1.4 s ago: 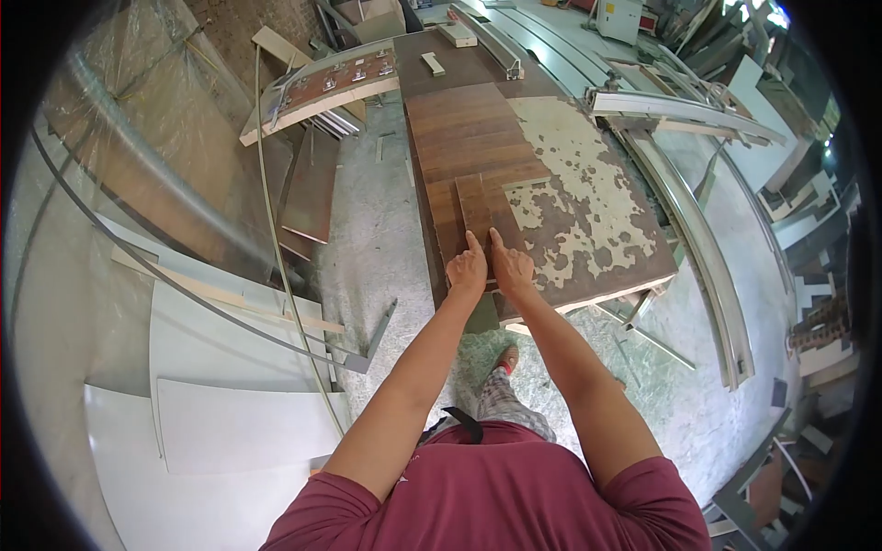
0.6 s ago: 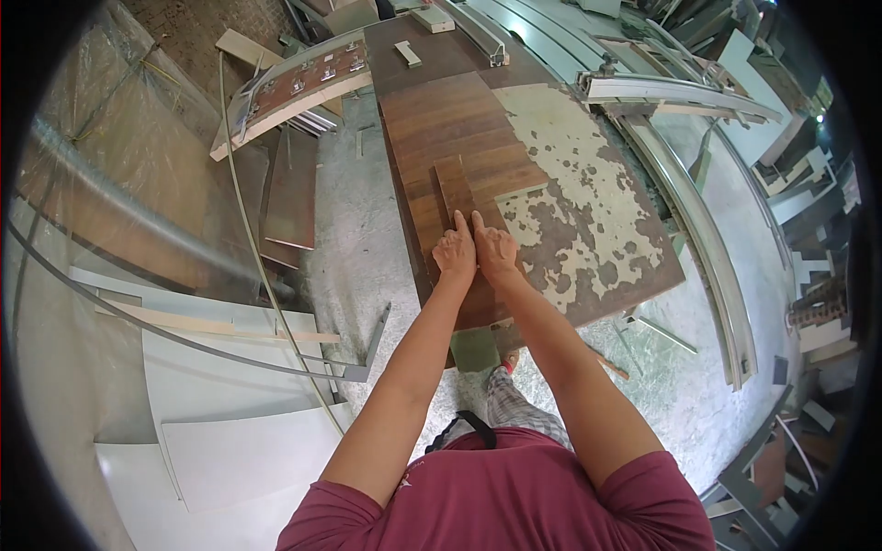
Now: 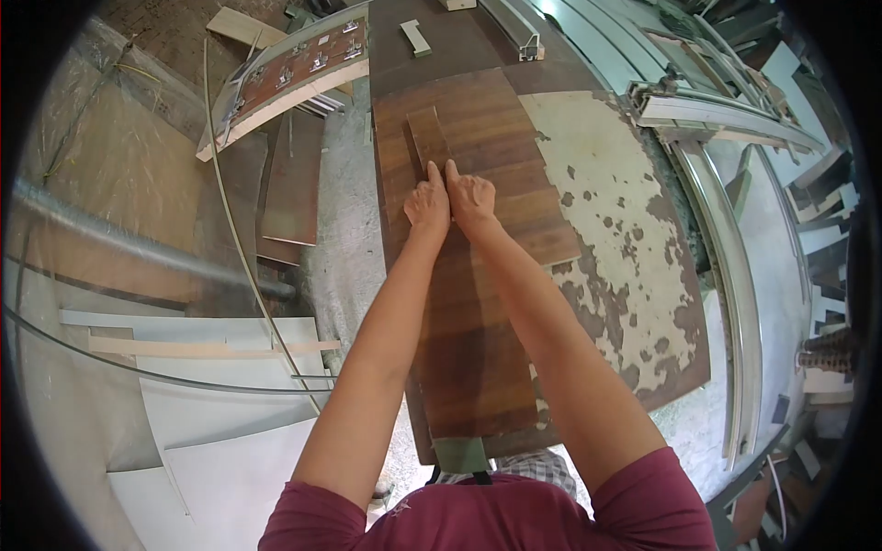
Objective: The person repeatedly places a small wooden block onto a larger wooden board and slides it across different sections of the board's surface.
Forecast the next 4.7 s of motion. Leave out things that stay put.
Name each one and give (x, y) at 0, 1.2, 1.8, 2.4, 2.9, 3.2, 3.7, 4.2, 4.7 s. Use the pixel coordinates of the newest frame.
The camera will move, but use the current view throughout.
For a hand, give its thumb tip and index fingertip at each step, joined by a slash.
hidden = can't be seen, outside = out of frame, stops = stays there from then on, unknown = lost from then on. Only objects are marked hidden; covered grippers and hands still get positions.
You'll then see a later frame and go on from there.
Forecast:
small brown wooden block: (433, 154) (464, 268) (495, 395) (502, 364) (482, 245) (465, 161) (444, 106) (460, 166) (491, 301)
large L-shaped wood-grain board: (464, 196) (468, 236) (475, 306) (479, 276) (470, 214) (468, 202) (464, 208) (467, 210) (480, 253)
left hand: (436, 188)/(428, 164) (466, 308)/(454, 281) (498, 424)/(486, 405) (503, 393)/(492, 371) (487, 283)/(475, 259) (466, 197)/(455, 176) (443, 128)/(437, 118) (460, 193)/(449, 177) (488, 336)/(475, 311)
right hand: (456, 189)/(456, 167) (496, 310)/(490, 278) (518, 428)/(520, 402) (529, 403)/(525, 376) (511, 291)/(505, 255) (482, 197)/(486, 177) (461, 125)/(460, 121) (483, 198)/(478, 174) (513, 340)/(514, 311)

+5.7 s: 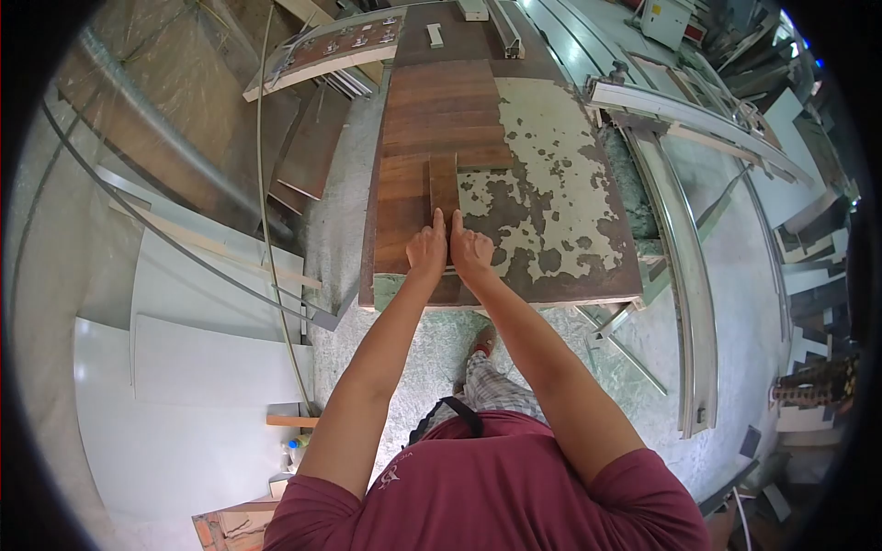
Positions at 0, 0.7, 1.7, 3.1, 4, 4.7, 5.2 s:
small brown wooden block: (445, 202) (452, 137) (451, 70) (443, 185) (447, 203) (457, 186) (461, 140)
large L-shaped wood-grain board: (434, 132) (438, 120) (443, 130) (438, 126) (437, 127) (437, 122) (443, 114)
left hand: (443, 228)/(436, 211) (449, 157)/(443, 145) (448, 80)/(445, 75) (440, 209)/(433, 193) (443, 228)/(436, 210) (449, 212)/(446, 194) (454, 159)/(451, 146)
right hand: (461, 239)/(462, 213) (463, 167)/(466, 146) (459, 83)/(460, 79) (455, 220)/(461, 196) (463, 240)/(463, 213) (468, 225)/(473, 200) (471, 170)/(476, 151)

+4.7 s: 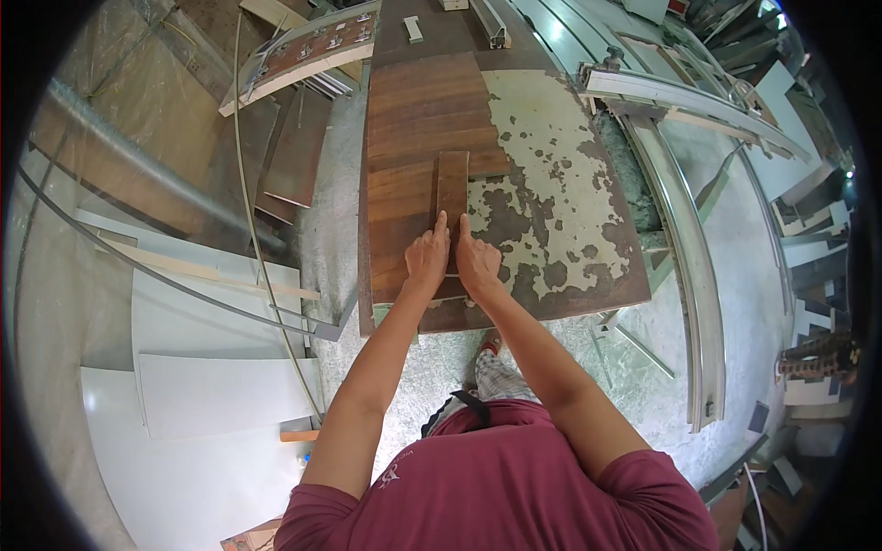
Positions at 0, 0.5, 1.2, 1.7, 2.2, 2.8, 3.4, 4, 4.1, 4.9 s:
small brown wooden block: (452, 205) (452, 150) (446, 71) (446, 69) (453, 111) (471, 173) (486, 201) (477, 143) (475, 132) (462, 69)
left hand: (446, 234)/(442, 214) (447, 172)/(442, 157) (443, 84)/(439, 78) (444, 81)/(439, 75) (453, 130)/(444, 119) (471, 199)/(461, 181) (487, 230)/(477, 210) (476, 164)/(468, 151) (472, 154)/(465, 140) (461, 82)/(454, 75)
right hand: (468, 246)/(471, 218) (465, 183)/(469, 161) (448, 85)/(456, 83) (455, 84)/(457, 77) (466, 133)/(470, 119) (491, 207)/(490, 181) (515, 242)/(512, 212) (500, 172)/(496, 150) (496, 161)/(492, 140) (473, 83)/(473, 77)

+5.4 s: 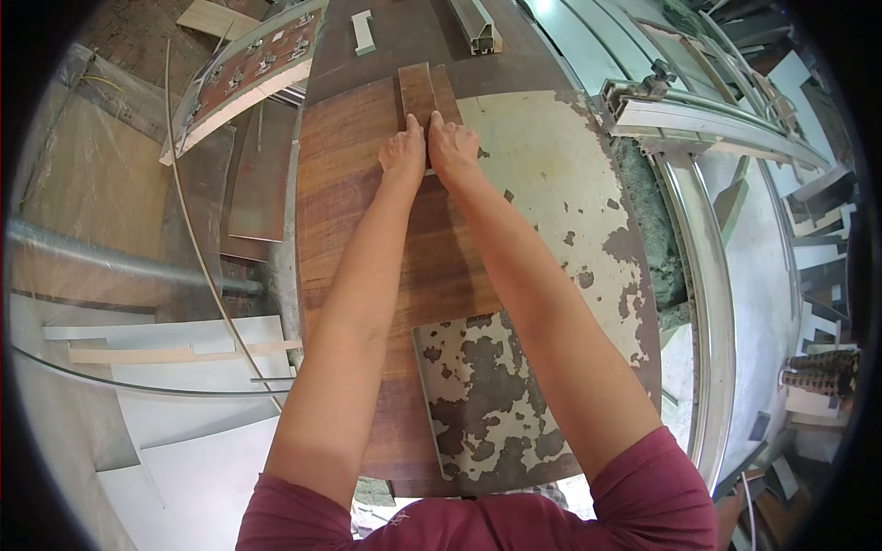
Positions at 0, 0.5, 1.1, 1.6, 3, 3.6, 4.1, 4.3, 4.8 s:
small brown wooden block: (420, 109) (433, 214) (386, 389) (380, 404) (382, 401) (382, 400) (382, 399) (386, 384) (403, 304)
large L-shaped wood-grain board: (390, 234) (369, 242) (347, 322) (343, 323) (343, 323) (343, 323) (343, 323) (339, 315) (358, 271)
left hand: (421, 131)/(408, 118) (431, 247)/(418, 219) (388, 417)/(374, 391) (384, 429)/(369, 404) (384, 426)/(370, 399) (383, 428)/(370, 400) (384, 425)/(370, 397) (387, 411)/(374, 382) (405, 339)/(391, 308)
right hand: (432, 134)/(440, 123) (449, 260)/(458, 230) (412, 426)/(410, 398) (410, 442)/(407, 415) (411, 439)/(407, 412) unknown

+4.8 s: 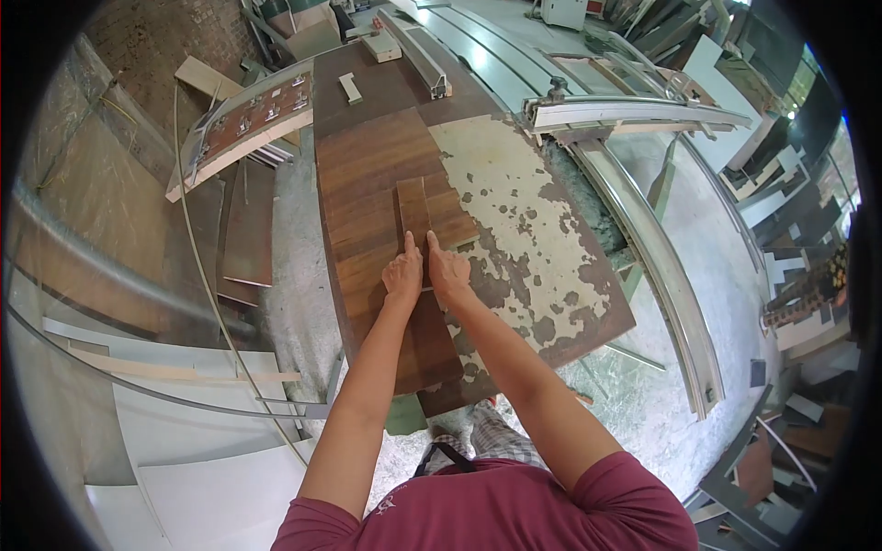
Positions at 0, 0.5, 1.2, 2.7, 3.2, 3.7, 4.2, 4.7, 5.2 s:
small brown wooden block: (416, 226) (404, 158) (396, 140) (423, 330) (406, 275) (390, 200) (378, 136) (381, 146) (396, 211)
large L-shaped wood-grain board: (386, 207) (388, 209) (389, 213) (382, 240) (382, 227) (385, 210) (391, 217) (389, 216) (383, 213)
left hand: (419, 251)/(407, 233) (405, 177)/(396, 166) (397, 154)/(388, 146) (431, 361)/(414, 340) (417, 301)/(398, 282) (396, 222)/(382, 210) (379, 149)/(371, 143) (380, 162)/(372, 152) (397, 231)/(385, 218)
right hand: (437, 256)/(436, 234) (419, 177)/(420, 164) (410, 155)/(411, 148) (454, 364)/(446, 340) (439, 305)/(428, 279) (411, 224)/(408, 204) (387, 149)/(390, 147) (391, 162)/(395, 156) (417, 237)/(416, 217)

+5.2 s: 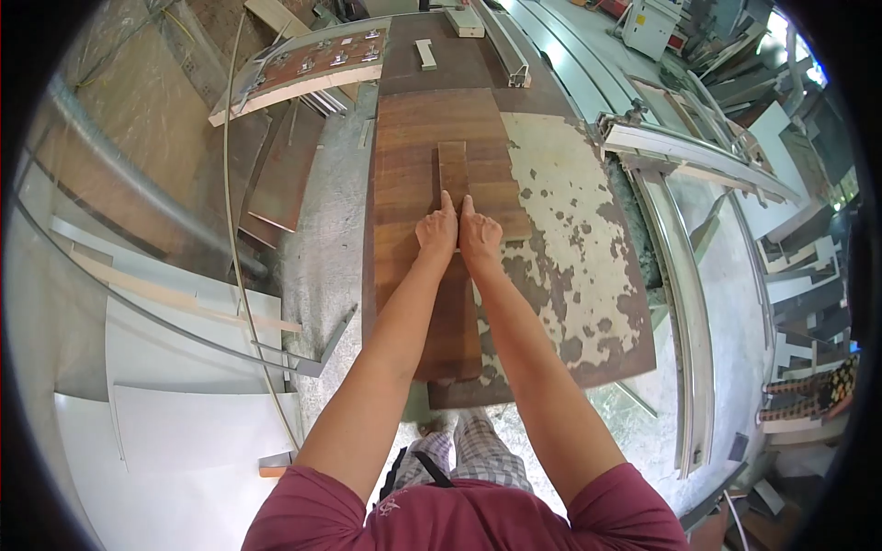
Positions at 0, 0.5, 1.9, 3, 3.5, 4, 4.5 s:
small brown wooden block: (455, 187) (455, 282) (450, 322) (432, 241) (432, 142) (432, 111) (433, 130)
large L-shaped wood-grain board: (440, 186) (438, 215) (428, 218) (434, 192) (438, 184) (436, 192) (440, 180)
left hand: (450, 209)/(440, 191) (446, 317)/(438, 286) (450, 356)/(436, 329) (433, 274)/(421, 250) (430, 164)/(421, 147) (429, 125)/(423, 115) (425, 149)/(422, 135)
right hand: (470, 220)/(473, 199) (474, 324)/(476, 297) (475, 364)/(473, 335) (452, 283)/(455, 254) (447, 169)/(446, 153) (445, 127)/(446, 125) (447, 151)/(447, 139)

